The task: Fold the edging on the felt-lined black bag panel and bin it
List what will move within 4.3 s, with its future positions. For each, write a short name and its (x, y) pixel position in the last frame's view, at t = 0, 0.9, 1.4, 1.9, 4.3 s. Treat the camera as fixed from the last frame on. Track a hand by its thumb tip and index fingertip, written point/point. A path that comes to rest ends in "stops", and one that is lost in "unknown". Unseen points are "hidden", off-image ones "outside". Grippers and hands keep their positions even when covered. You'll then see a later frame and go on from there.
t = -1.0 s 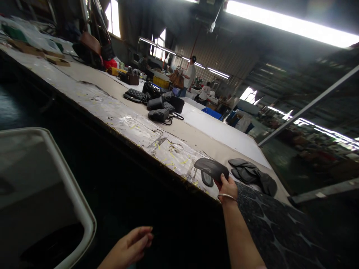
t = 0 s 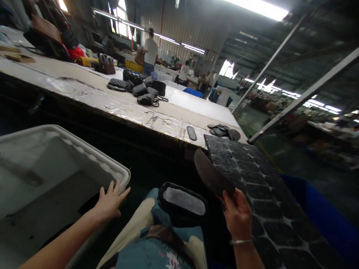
black oval base panel: (214, 176) (183, 212) (178, 216) (173, 242) (185, 195)
left hand: (137, 197)/(135, 187) (184, 239)/(183, 243) (182, 228)/(181, 235) (147, 232)/(155, 225) (167, 188)/(164, 189)
right hand: (224, 193)/(226, 188) (199, 231)/(199, 224) (190, 237)/(188, 228) (204, 249)/(202, 242) unknown

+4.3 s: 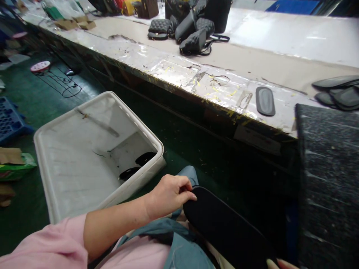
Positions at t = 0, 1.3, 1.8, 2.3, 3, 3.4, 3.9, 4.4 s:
black oval base panel: (227, 228) (221, 227) (220, 225) (224, 228) stops
left hand: (196, 196)/(191, 194) (192, 200)/(188, 191) (185, 194)/(188, 195) (192, 199)/(190, 194) (193, 199)/(187, 191) (190, 199)/(185, 192) (192, 199)/(186, 193) (195, 198)/(189, 192)

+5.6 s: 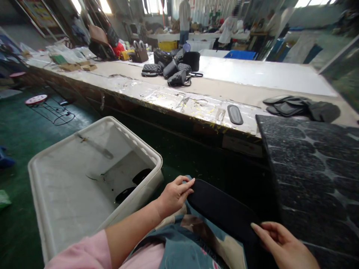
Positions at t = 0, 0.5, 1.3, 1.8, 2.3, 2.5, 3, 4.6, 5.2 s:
black oval base panel: (222, 210) (223, 205) (219, 205) (218, 207) (221, 207) (222, 207) (221, 208) (217, 205) (212, 205)

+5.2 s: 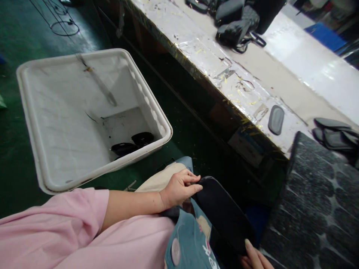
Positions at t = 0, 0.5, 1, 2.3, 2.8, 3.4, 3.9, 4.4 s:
left hand: (201, 187)/(202, 181) (202, 186)/(203, 182) (205, 192)/(200, 181) (206, 190)/(202, 181) (206, 186)/(203, 182) (204, 186)/(203, 182) (203, 185)/(200, 180) (199, 187)/(212, 181)

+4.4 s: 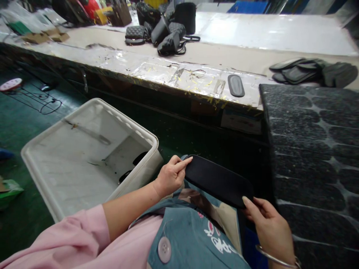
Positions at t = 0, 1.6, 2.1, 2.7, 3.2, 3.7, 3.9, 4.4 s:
black oval base panel: (219, 181) (217, 178) (216, 179) (214, 178) (212, 173) (214, 178) (212, 177) (209, 178)
left hand: (184, 168)/(192, 158) (182, 167)/(194, 157) (182, 168)/(193, 158) (184, 167)/(195, 158) (233, 213)/(237, 178) (211, 199)/(212, 163) (199, 187)/(209, 162) (185, 157)/(188, 149)
right hand: (244, 198)/(248, 199) (251, 203)/(268, 185) (184, 185)/(196, 159) (216, 196)/(232, 171) unknown

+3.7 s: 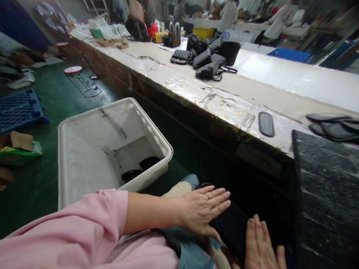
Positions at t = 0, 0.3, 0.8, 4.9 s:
left hand: (223, 247)/(231, 203) (214, 227)/(229, 201) (205, 187)/(207, 176) (236, 122)/(278, 123)
right hand: (231, 247)/(253, 222) (233, 244)/(252, 221) (244, 256)/(255, 226) unknown

